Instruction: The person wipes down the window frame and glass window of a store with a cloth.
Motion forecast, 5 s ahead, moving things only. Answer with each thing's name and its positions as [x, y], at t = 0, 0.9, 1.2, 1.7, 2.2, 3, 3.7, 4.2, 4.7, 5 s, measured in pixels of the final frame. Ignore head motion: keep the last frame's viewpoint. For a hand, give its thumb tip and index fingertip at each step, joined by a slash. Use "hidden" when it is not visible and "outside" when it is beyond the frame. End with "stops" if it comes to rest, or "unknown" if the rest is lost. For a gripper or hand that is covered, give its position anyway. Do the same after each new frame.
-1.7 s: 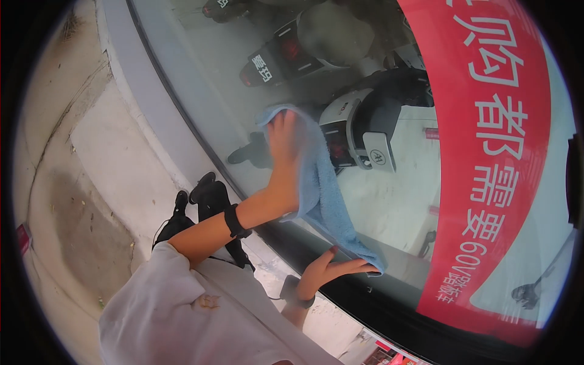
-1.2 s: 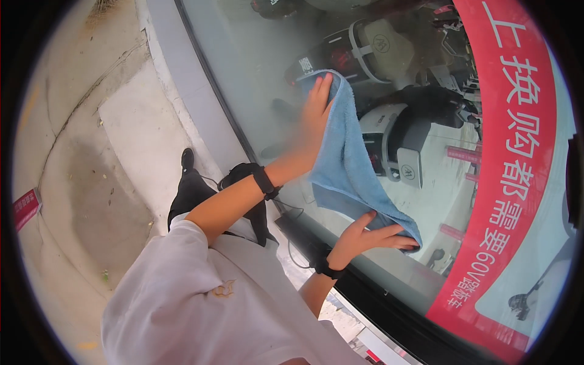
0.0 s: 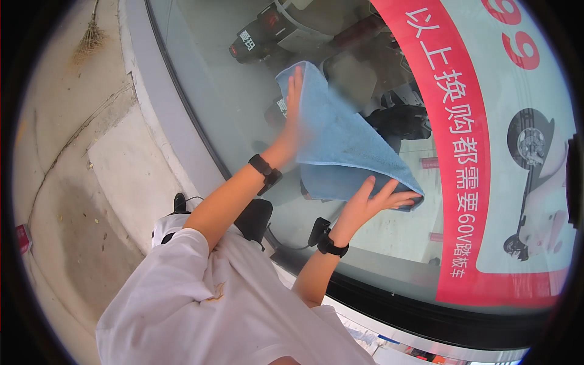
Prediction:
blue microfiber cloth: [345, 146] [345, 115] [372, 79] [411, 93] [416, 139] [377, 120] [386, 60] [331, 15] outside outside
left hand: [325, 112]/[309, 74] [337, 66]/[340, 32] [388, 36]/[397, 1] [423, 42]/[440, 7] [397, 78]/[423, 47] [375, 73]/[393, 26] [372, 6]/outside outside unknown
right hand: [374, 177]/[403, 171] [383, 169]/[400, 158] [401, 116]/[426, 110] [431, 139]/[457, 137] [430, 190]/[445, 184] [382, 180]/[405, 177] [386, 153]/[404, 145] [331, 88]/[353, 80] outside outside

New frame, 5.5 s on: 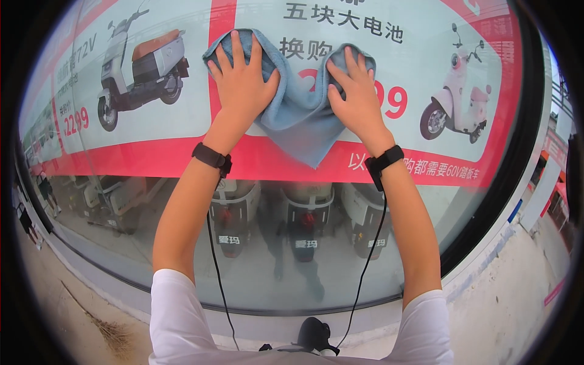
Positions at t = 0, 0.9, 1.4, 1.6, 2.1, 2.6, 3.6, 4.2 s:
blue microfiber cloth: [297, 114] [280, 130] [271, 146] [277, 190] [287, 239] [216, 199] [163, 225] [165, 231]
left hand: [270, 70]/[254, 36] [248, 103]/[233, 71] [234, 119]/[218, 101] [252, 171]/[228, 152] [270, 228]/[242, 220] [188, 189]/[168, 184] [147, 213]/[129, 208] [149, 216]/[137, 208]
right hand: [335, 87]/[330, 65] [321, 109]/[316, 82] [293, 116]/[298, 83] [302, 160]/[300, 134] [319, 225]/[332, 209] [264, 217]/[270, 195] [190, 235]/[184, 215] [187, 230]/[180, 209]

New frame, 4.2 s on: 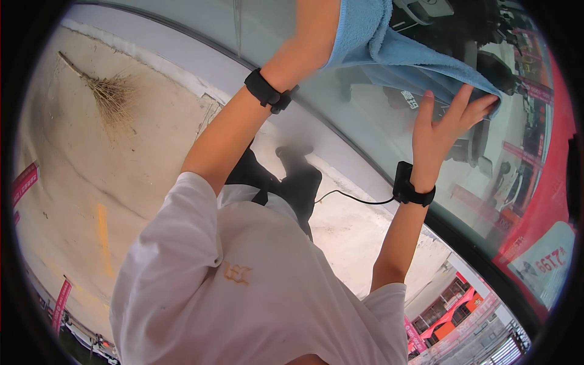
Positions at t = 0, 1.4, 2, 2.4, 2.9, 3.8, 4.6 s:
blue microfiber cloth: [392, 50] [499, 173] [484, 169] [436, 152] [436, 154] [406, 133] [372, 121]
right hand: [427, 89]/[458, 68] [497, 180]/[513, 193] [478, 162]/[477, 173] [429, 144]/[421, 158] [443, 152]/[446, 160] [404, 132]/[404, 133] [372, 113]/[370, 116]

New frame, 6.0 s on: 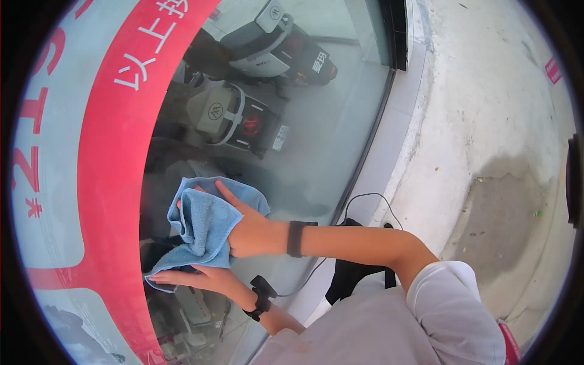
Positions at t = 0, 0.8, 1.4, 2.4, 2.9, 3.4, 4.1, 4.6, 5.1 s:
blue microfiber cloth: [205, 228] [216, 209] [224, 176] [255, 1] outside outside outside outside outside
left hand: [192, 251]/[156, 268] [187, 229]/[153, 234] [210, 195]/[170, 207] [216, 32]/[164, 29] [220, 40]/[171, 32] outside unknown
right hand: [216, 240]/[192, 208] [223, 161]/[192, 144] [235, 147]/[198, 128] outside outside outside outside unknown

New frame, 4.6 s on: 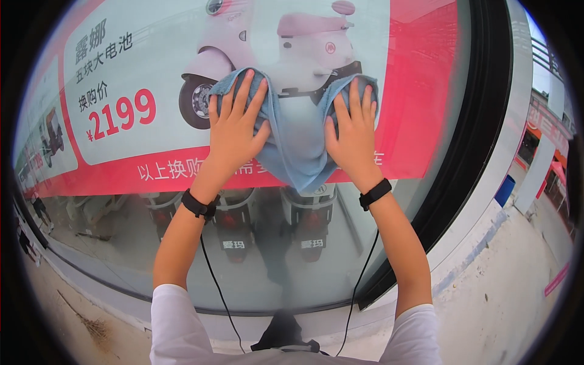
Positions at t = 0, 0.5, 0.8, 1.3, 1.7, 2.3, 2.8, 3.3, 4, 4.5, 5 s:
blue microfiber cloth: [297, 155] [308, 182] [308, 204] [313, 201] [312, 198] [291, 218] [283, 236] [281, 242] [283, 200] [345, 210] [342, 243]
left hand: [264, 121]/[265, 83] [274, 169]/[274, 133] [287, 204]/[290, 176] [283, 177]/[282, 145] [279, 179]/[281, 148] [266, 200]/[263, 173] [261, 222]/[256, 201] [256, 229]/[241, 211] [260, 195]/[234, 169] [321, 211]/[298, 174] [339, 248]/[338, 233]
right hand: [332, 121]/[338, 94] [342, 151]/[349, 124] [326, 190]/[333, 164] [352, 180]/[364, 155] [357, 184]/[368, 161] [329, 208]/[339, 183] [312, 231]/[322, 211] [311, 246]/[319, 230] [324, 209]/[327, 191] [384, 206]/[387, 189] [362, 251]/[367, 250]

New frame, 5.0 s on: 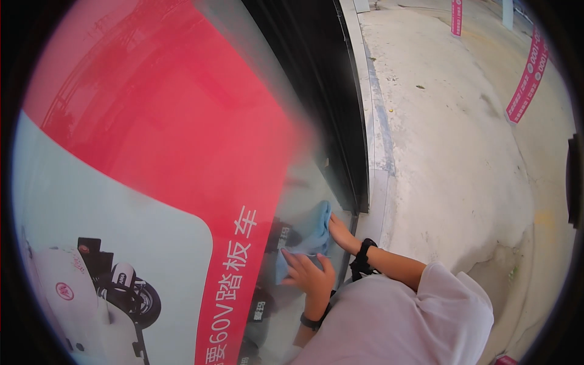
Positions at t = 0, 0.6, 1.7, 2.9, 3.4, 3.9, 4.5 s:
blue microfiber cloth: [308, 242] [283, 292] [286, 276] [257, 289] [273, 292] [276, 293] [282, 273]
left hand: [317, 257]/[300, 253] [271, 321]/[233, 338] [345, 303]/[348, 292] [287, 305]/[272, 307] [254, 328]/[249, 330] [236, 336]/[236, 341] [281, 299]/[262, 306]
right hand: [324, 216]/[323, 206] [301, 239]/[290, 218] [289, 291]/[274, 277] [266, 264]/[232, 283] [289, 234]/[260, 233] [292, 230]/[263, 227] [296, 236]/[276, 219]

